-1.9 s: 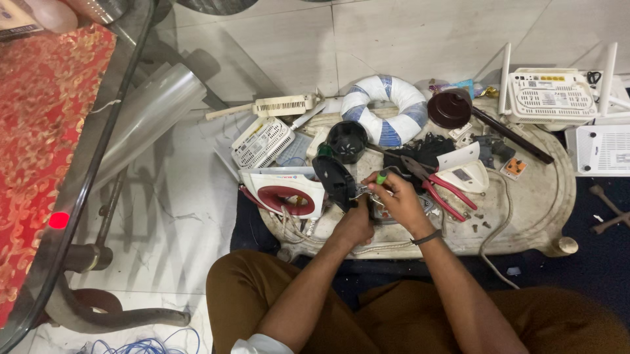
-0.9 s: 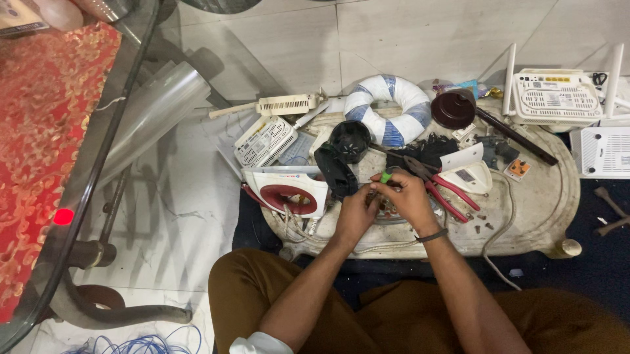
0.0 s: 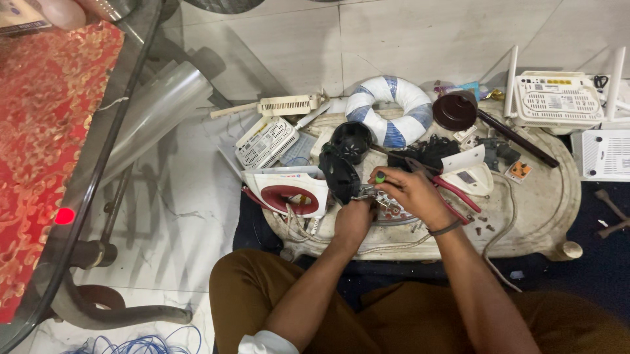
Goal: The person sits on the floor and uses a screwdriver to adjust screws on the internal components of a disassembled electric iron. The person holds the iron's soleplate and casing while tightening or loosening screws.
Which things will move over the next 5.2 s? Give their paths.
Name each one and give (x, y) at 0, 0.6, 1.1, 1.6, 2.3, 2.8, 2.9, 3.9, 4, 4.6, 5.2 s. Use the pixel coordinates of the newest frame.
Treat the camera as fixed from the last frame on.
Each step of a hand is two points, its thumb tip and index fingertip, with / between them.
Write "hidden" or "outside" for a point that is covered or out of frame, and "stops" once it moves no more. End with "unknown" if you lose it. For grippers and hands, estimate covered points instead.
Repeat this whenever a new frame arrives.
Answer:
right hand: (379, 187)/(375, 173) (376, 176)/(380, 174) (384, 164)/(383, 186) (378, 168)/(383, 187) (366, 175)/(376, 189) (382, 155)/(380, 182) (384, 155)/(381, 181) (385, 158)/(391, 183) (381, 160)/(390, 185) (372, 163)/(388, 184) (409, 142)/(410, 170)

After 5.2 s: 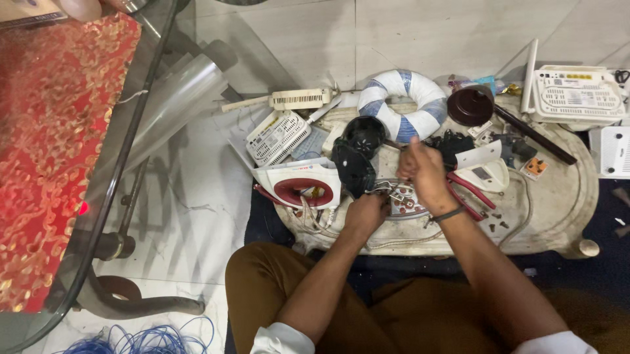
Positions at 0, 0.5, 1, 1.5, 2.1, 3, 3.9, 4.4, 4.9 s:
green-handled screwdriver: hidden (451, 168) (450, 166) (417, 172) (390, 202) (399, 195) (395, 203) (399, 196) (399, 196)
left hand: (389, 208)/(386, 202) (389, 207)/(390, 199) (379, 203)/(383, 192) (374, 222)/(372, 217) (368, 225)/(371, 222) (370, 201)/(374, 202) (368, 202)/(374, 199) (380, 196)/(383, 193) (383, 197)/(382, 197)
right hand: (418, 139)/(418, 166) (458, 159)/(465, 152) (448, 161)/(457, 148) (409, 178)/(410, 157) (384, 212)/(391, 200) (389, 200)/(400, 199) (388, 214)/(393, 207) (386, 202)/(395, 200) (387, 206)/(389, 200)

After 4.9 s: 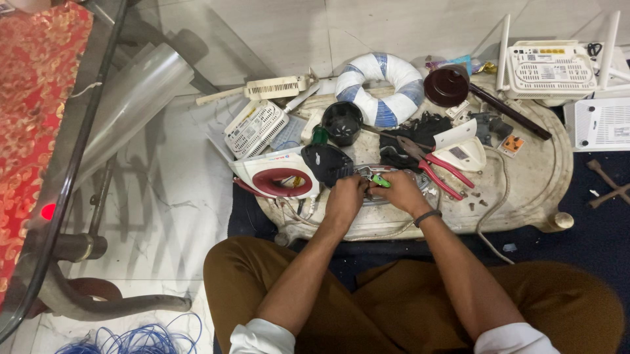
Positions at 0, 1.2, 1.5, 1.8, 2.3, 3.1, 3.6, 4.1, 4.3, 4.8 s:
green-handled screwdriver: (382, 182) (389, 176) (399, 169) (394, 170) (412, 152) (402, 167) (409, 163) (406, 158) (398, 160) (415, 137)
left hand: (365, 184)/(364, 184) (367, 189)/(371, 182) (370, 190)/(373, 184) (372, 188)/(370, 185) (368, 184)/(369, 184) (362, 197)/(360, 196) (373, 197)/(376, 173) (376, 194)/(373, 177) (374, 195)/(374, 178) (367, 186)/(367, 172)
right hand: (371, 192)/(372, 187) (376, 183)/(382, 185) (384, 174)/(386, 174) (380, 171)/(384, 177) (399, 151)/(390, 154) (399, 178)/(405, 175) (407, 176)/(413, 171) (399, 166)/(401, 169) (395, 170)/(399, 158) (415, 144)/(413, 139)

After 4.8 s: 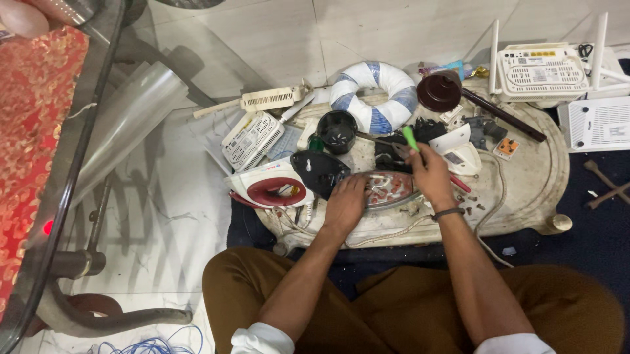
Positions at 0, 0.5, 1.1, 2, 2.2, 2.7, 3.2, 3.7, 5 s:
green-handled screwdriver: (412, 143) (425, 138) (414, 135) (423, 138) (421, 139) (388, 156) (390, 155) (403, 142) (422, 142)
metal iron soleplate: (385, 189) (382, 180) (385, 171) (386, 171) (384, 173) (370, 176) (370, 176) (378, 173) (382, 171)
black plastic iron cover: (319, 173) (317, 172) (308, 209) (307, 218) (314, 219) (321, 214) (322, 215) (325, 219) (335, 227)
left hand: (366, 192)/(365, 178) (369, 187)/(361, 177) (371, 184)/(363, 165) (378, 194)/(344, 154) (374, 195)/(346, 153) (386, 195)/(352, 152) (387, 197)/(354, 154) (381, 192)/(355, 151) (374, 197)/(355, 147)
right hand: (412, 150)/(410, 144) (401, 151)/(419, 140) (408, 150)/(406, 143) (421, 149)/(412, 147) (414, 150)/(410, 150) (393, 166)/(381, 159) (392, 165)/(382, 159) (396, 161)/(392, 150) (409, 152)/(411, 138)

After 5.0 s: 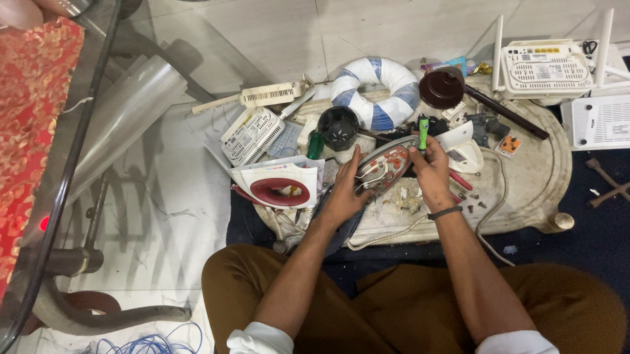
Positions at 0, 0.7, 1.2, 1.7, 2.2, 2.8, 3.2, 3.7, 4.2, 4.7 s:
green-handled screwdriver: (423, 138) (422, 138) (443, 132) (407, 157) (406, 153) (400, 172) stops
metal iron soleplate: (382, 167) (380, 167) (375, 166) (363, 162) stops
black plastic iron cover: (335, 224) (339, 231) (340, 234) (340, 240) stops
left hand: (374, 194)/(355, 143) (353, 172)/(358, 165) (348, 170)/(352, 166) (337, 169)/(339, 163) (339, 167)/(335, 164) (351, 169)/(338, 166) stops
right hand: (410, 148)/(412, 134) (409, 148)/(409, 134) (435, 142)/(423, 140) (392, 164)/(406, 148) (402, 155)/(404, 147) (395, 178)/(394, 166) (392, 174)/(393, 168) stops

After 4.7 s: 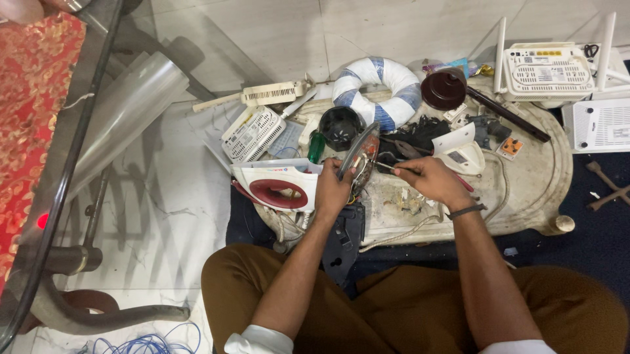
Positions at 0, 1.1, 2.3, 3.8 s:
right hand: (396, 173)/(396, 169) (396, 177)/(399, 177) (391, 179)/(399, 189) (397, 180)/(405, 179)

